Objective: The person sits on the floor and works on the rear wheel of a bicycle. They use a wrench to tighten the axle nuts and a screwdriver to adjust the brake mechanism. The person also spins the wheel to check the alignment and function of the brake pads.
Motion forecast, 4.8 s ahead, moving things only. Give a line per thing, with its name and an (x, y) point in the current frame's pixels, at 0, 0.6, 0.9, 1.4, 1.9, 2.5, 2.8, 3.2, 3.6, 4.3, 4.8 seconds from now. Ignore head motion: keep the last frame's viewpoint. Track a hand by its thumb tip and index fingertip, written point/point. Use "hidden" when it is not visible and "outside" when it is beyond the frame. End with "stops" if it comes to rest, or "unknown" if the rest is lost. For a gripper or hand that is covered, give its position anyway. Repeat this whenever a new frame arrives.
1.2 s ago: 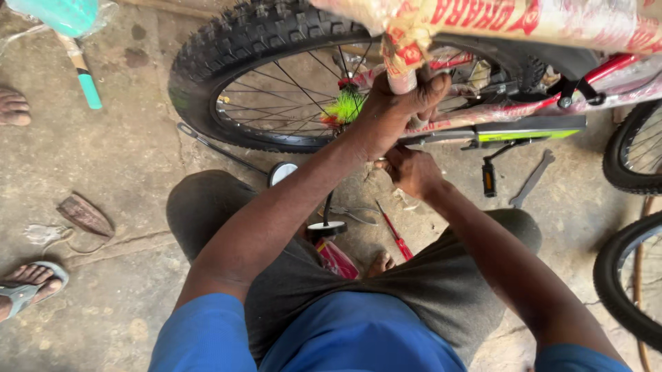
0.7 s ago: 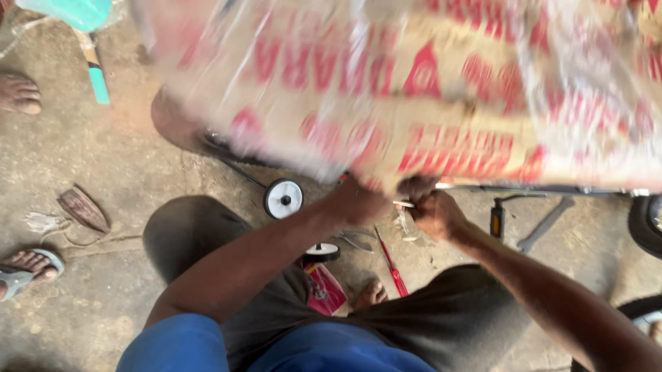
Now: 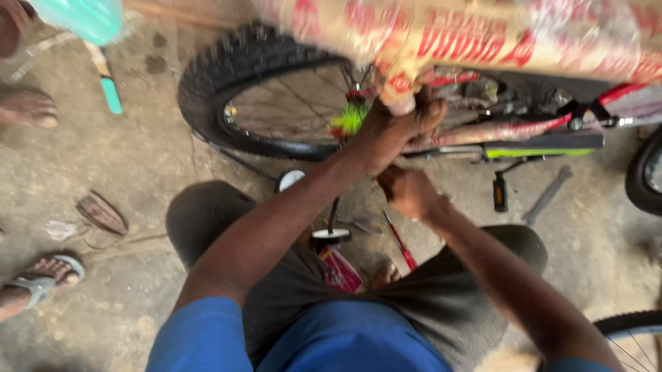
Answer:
red bicycle wrapped in printed cardboard: (445, 103) (443, 96) (436, 90) (456, 90) (460, 93) (438, 97) (451, 102) (447, 99) (443, 94) (457, 121) (446, 123)
silver L-shaped socket wrench: (408, 177) (404, 174) (406, 177) (381, 175) (404, 171) (412, 171) (415, 171) (410, 177) (410, 182) (409, 196) (406, 181)
left hand: (438, 107)/(428, 121) (440, 110)/(432, 125) (395, 165)/(407, 142) (435, 103)/(423, 114) (446, 99)/(436, 112) (399, 179)/(403, 169) (439, 114)/(435, 115) (430, 138)/(431, 136) (418, 159)/(410, 165) (435, 122)/(441, 99) (414, 95)/(414, 103)
right hand: (382, 185)/(379, 177) (394, 181)/(401, 176) (401, 182)/(388, 179) (374, 183)/(373, 174) (392, 172)/(401, 167) (408, 186)/(412, 183) (405, 184)/(418, 180) (403, 182)/(404, 181) (397, 185)/(392, 178) (379, 177)/(390, 174) (384, 174)/(389, 166)

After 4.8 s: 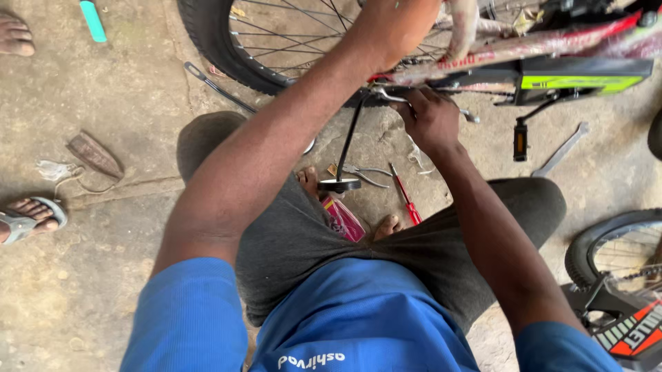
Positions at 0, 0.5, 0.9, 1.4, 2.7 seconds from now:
red bicycle wrapped in printed cardboard: (476, 41) (481, 20) outside outside outside
silver L-shaped socket wrench: (426, 105) (424, 86) (424, 86) (424, 86) (389, 116)
left hand: (442, 4)/(440, 16) outside outside outside outside
right hand: (396, 108)/(402, 99) (272, 158)/(275, 156) (313, 144)/(313, 130) (399, 110)/(397, 107) (408, 127)/(401, 123)

